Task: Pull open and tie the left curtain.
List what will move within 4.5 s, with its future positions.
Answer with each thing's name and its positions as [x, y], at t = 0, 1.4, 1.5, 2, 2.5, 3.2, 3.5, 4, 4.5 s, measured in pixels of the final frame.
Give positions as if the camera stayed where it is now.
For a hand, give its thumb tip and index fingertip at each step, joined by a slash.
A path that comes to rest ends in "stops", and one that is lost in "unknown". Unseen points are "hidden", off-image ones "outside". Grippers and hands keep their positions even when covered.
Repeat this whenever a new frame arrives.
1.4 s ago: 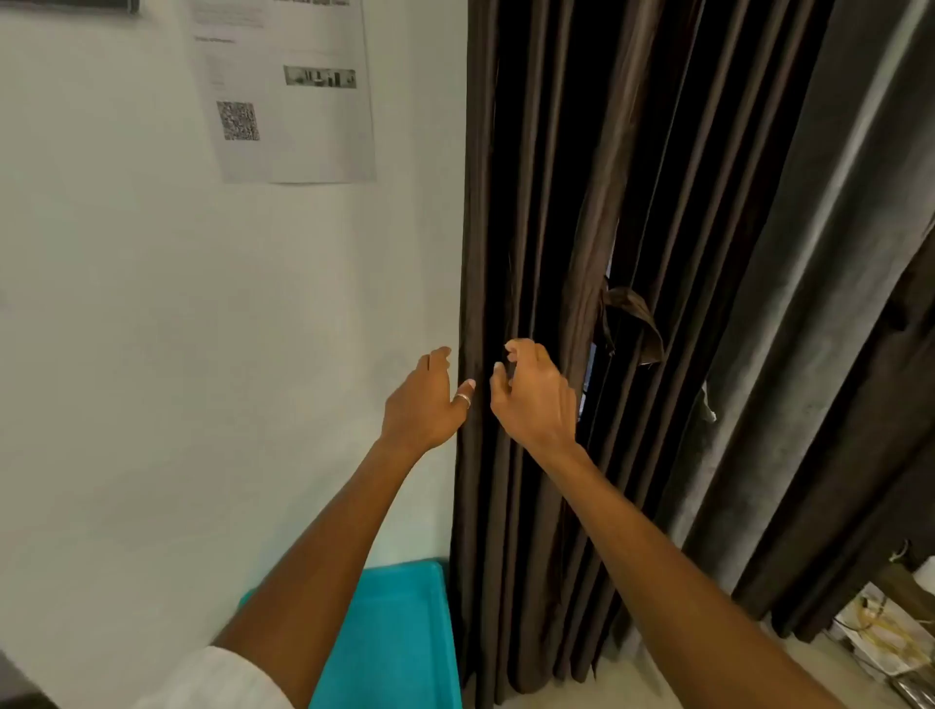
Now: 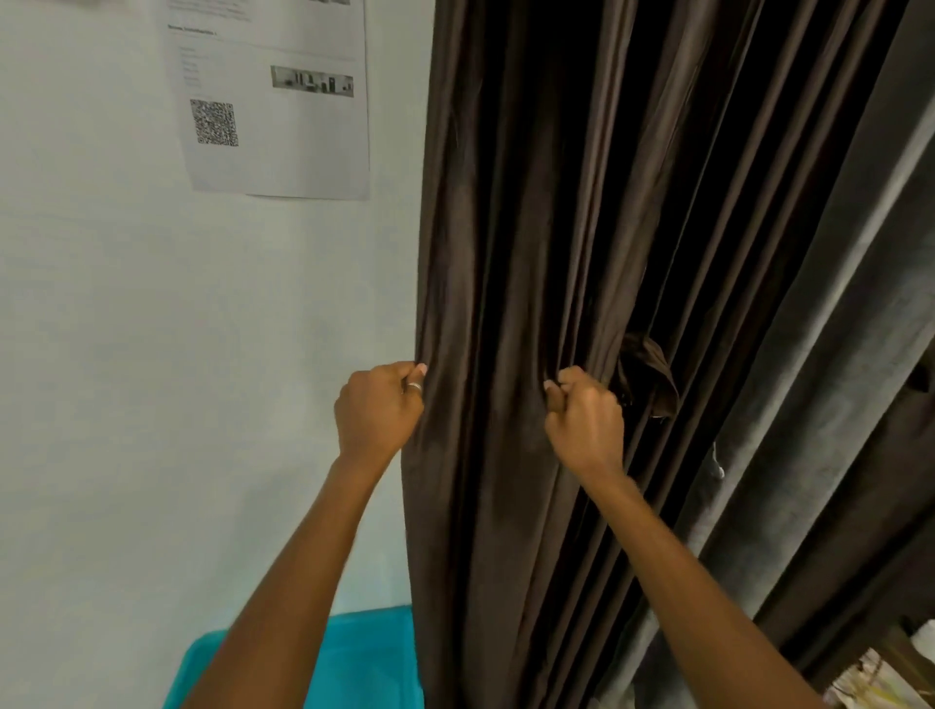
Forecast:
dark brown curtain: [504, 351] [518, 317] [510, 315] [526, 311] [548, 317] [552, 313] [556, 308] [552, 302] [548, 309]
left hand: [420, 363]/[415, 396] [417, 346]/[399, 391] [389, 338]/[374, 382] [429, 346]/[412, 390] [499, 356]/[492, 400] [491, 351]/[472, 395] [479, 349]/[456, 394] [461, 346]/[442, 391] [534, 360]/[524, 404]
right hand: [555, 384]/[559, 400] [583, 359]/[583, 357] [610, 357]/[609, 355] [598, 373]/[599, 373] [506, 384]/[504, 386] [601, 368]/[624, 358] [623, 358]/[628, 349] [649, 361]/[652, 358] [547, 369]/[546, 370]

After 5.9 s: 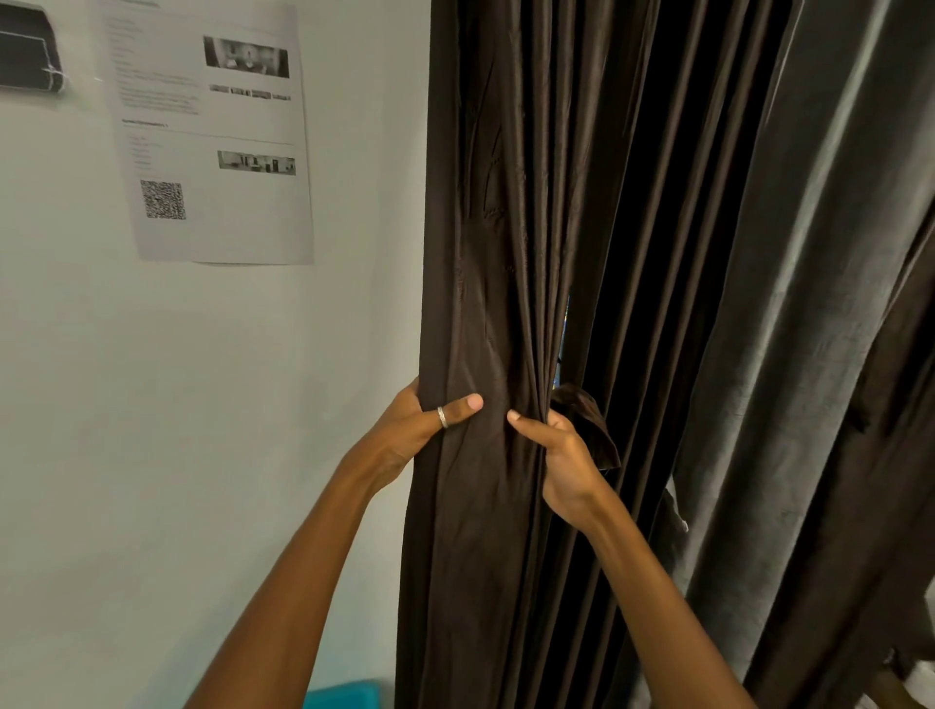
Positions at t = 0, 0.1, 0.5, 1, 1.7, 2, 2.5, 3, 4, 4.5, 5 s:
dark brown curtain: [489, 351] [492, 350] [499, 347] [480, 340] [476, 335] [482, 331] [484, 327] [476, 331] [469, 333] [475, 333] [466, 329]
brown fabric curtain tie: hidden hidden hidden hidden [402, 468] [411, 467] [410, 468] [432, 440] [474, 389] [479, 389] [480, 383]
left hand: [481, 393]/[453, 374] [482, 395]/[455, 375] [472, 389]/[462, 375] [472, 368]/[477, 405] [460, 375]/[458, 378] [455, 384]/[470, 395] [469, 379]/[441, 348] [451, 384]/[459, 380] [463, 384]/[465, 405] [475, 387]/[473, 411] [484, 380]/[490, 368]
right hand: [509, 416]/[497, 401] [513, 415]/[500, 401] [525, 406]/[516, 408] [454, 442]/[509, 386] [510, 381]/[516, 363] [495, 373]/[470, 388] [496, 379]/[509, 409] [497, 390]/[503, 404] [477, 419]/[488, 396] [442, 432]/[451, 409] [441, 444]/[438, 452]

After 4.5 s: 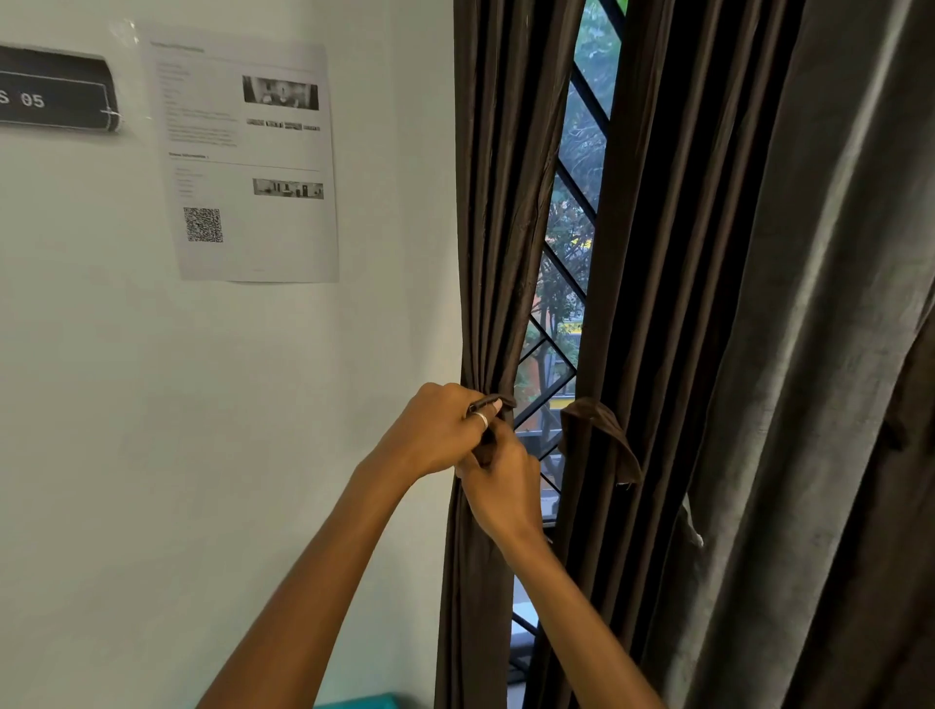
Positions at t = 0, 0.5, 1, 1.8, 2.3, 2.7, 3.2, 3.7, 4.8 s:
brown fabric curtain tie: [497, 402] [497, 397] [472, 396] [493, 394] [490, 398] [487, 409] [487, 419] [495, 416] [473, 415]
left hand: [493, 401]/[491, 424] [502, 394]/[508, 382] [464, 393]/[481, 370] [463, 424]/[485, 387] [471, 419]/[469, 418] [478, 407]/[463, 424] [473, 396]/[462, 415] [490, 406]/[480, 429] [433, 415]/[435, 404]
right hand: [460, 445]/[469, 422] [460, 456]/[456, 464] [490, 410]/[487, 402] [486, 375]/[489, 384] [487, 347]/[498, 375] [493, 369]/[502, 384] [458, 445]/[492, 455] [495, 428]/[509, 449] [504, 417]/[512, 435]

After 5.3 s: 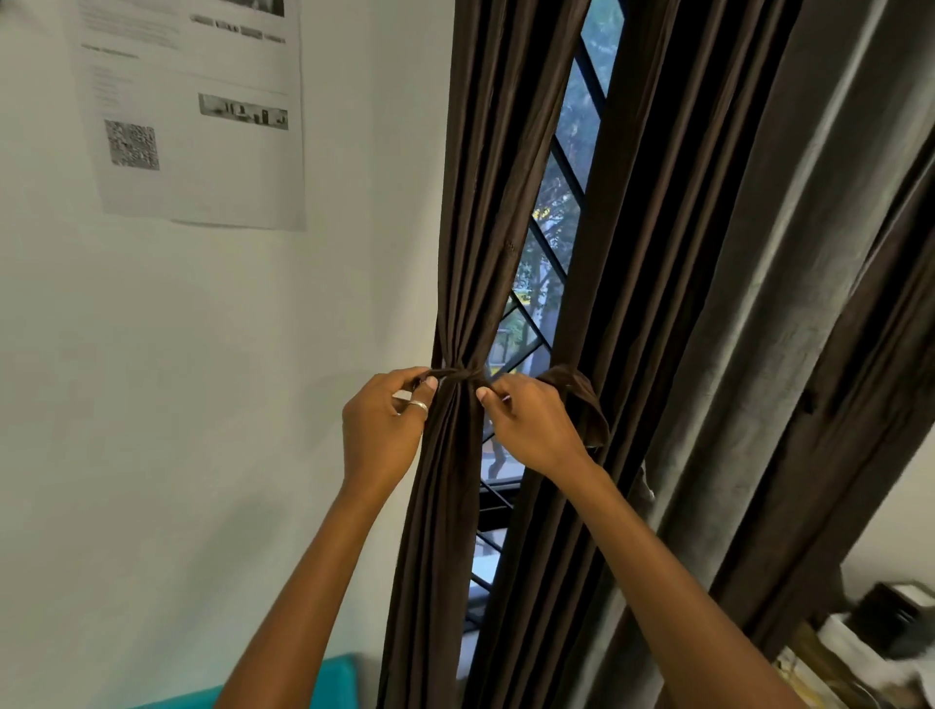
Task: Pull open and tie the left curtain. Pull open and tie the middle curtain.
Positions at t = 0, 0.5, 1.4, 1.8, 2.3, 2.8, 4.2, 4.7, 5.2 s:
dark brown curtain: [628, 336] [628, 336] [652, 356] [640, 354] [628, 343] [606, 332] [656, 342] [665, 336] [629, 335]
left hand: [426, 378]/[429, 367] [474, 392]/[468, 420] [584, 388]/[573, 388] [579, 376]/[573, 403] [553, 381]/[552, 381] [503, 377]/[493, 367] [638, 379]/[622, 395] [612, 382]/[615, 403] [550, 372]/[541, 382]
right hand: [483, 388]/[505, 416] [537, 392]/[538, 406] [577, 400]/[571, 398] [567, 409]/[560, 414] [615, 391]/[631, 380] [663, 382]/[694, 401] [613, 409]/[604, 408] [654, 383]/[666, 366] [707, 375]/[706, 370]

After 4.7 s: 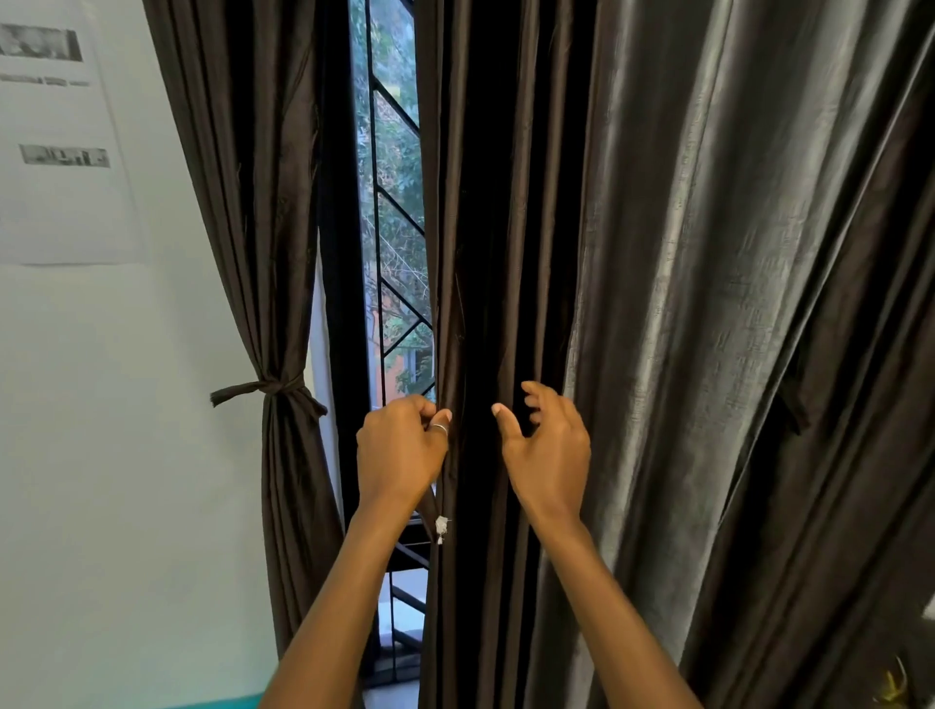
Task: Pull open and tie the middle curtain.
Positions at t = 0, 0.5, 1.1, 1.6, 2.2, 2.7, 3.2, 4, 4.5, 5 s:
dark brown curtain: [503, 351] [480, 350] [516, 357] [526, 355] [509, 348] [515, 343] [509, 353] [538, 373] [545, 367] [533, 360]
left hand: [445, 407]/[439, 432] [366, 397]/[360, 409] [464, 413]/[459, 432] [469, 416]/[477, 428] [480, 401]/[474, 433] [470, 405]/[448, 440] [410, 395]/[399, 423] [511, 412]/[493, 445] [528, 404]/[519, 455] [494, 400]/[476, 445]
right hand: [501, 406]/[525, 386] [595, 394]/[599, 387] [484, 432]/[482, 425] [474, 432]/[472, 431] [475, 437]/[472, 435] [552, 402]/[572, 388] [621, 396]/[623, 393] [534, 432]/[531, 429] [527, 441]/[517, 434] [551, 427]/[556, 404]

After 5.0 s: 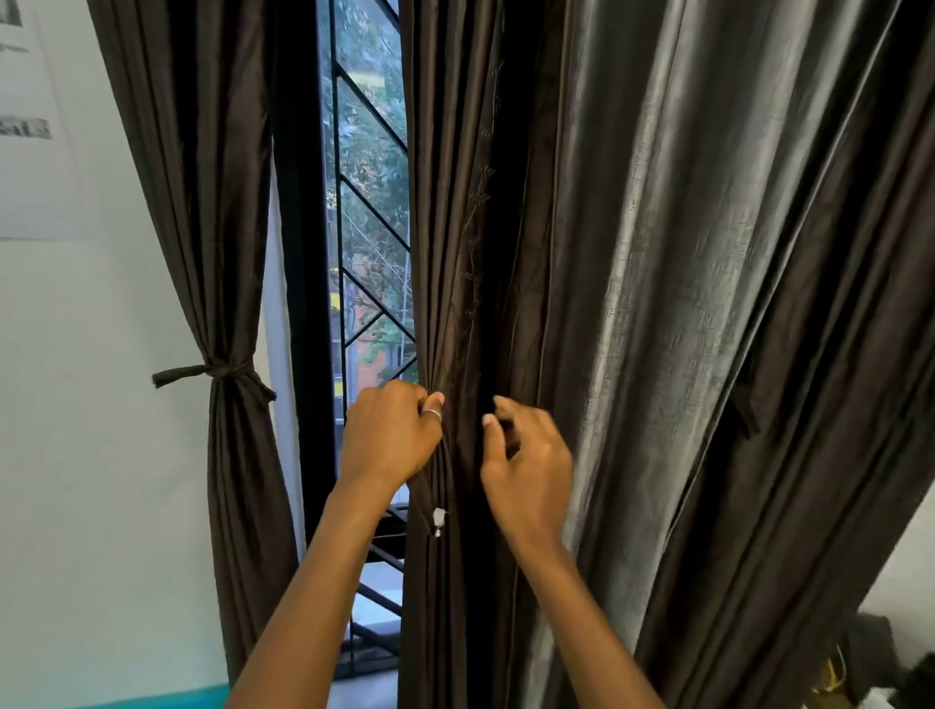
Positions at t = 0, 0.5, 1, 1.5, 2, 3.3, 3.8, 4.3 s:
dark brown curtain: [478, 351] [480, 342] [510, 338] [490, 335] [472, 326] [478, 328] [479, 331] [482, 324]
left hand: [439, 389]/[417, 433] [390, 381]/[364, 423] [411, 381]/[399, 420] [477, 391]/[464, 432] [519, 387]/[472, 425] [446, 387]/[428, 429] [476, 394]/[481, 416] [489, 383]/[495, 389]
right hand: [493, 417]/[499, 395] [570, 398]/[574, 403] [612, 394]/[625, 416] [516, 426]/[513, 423] [486, 430]/[483, 439] [497, 394]/[504, 392] [496, 427]/[469, 388] [482, 407]/[500, 357]

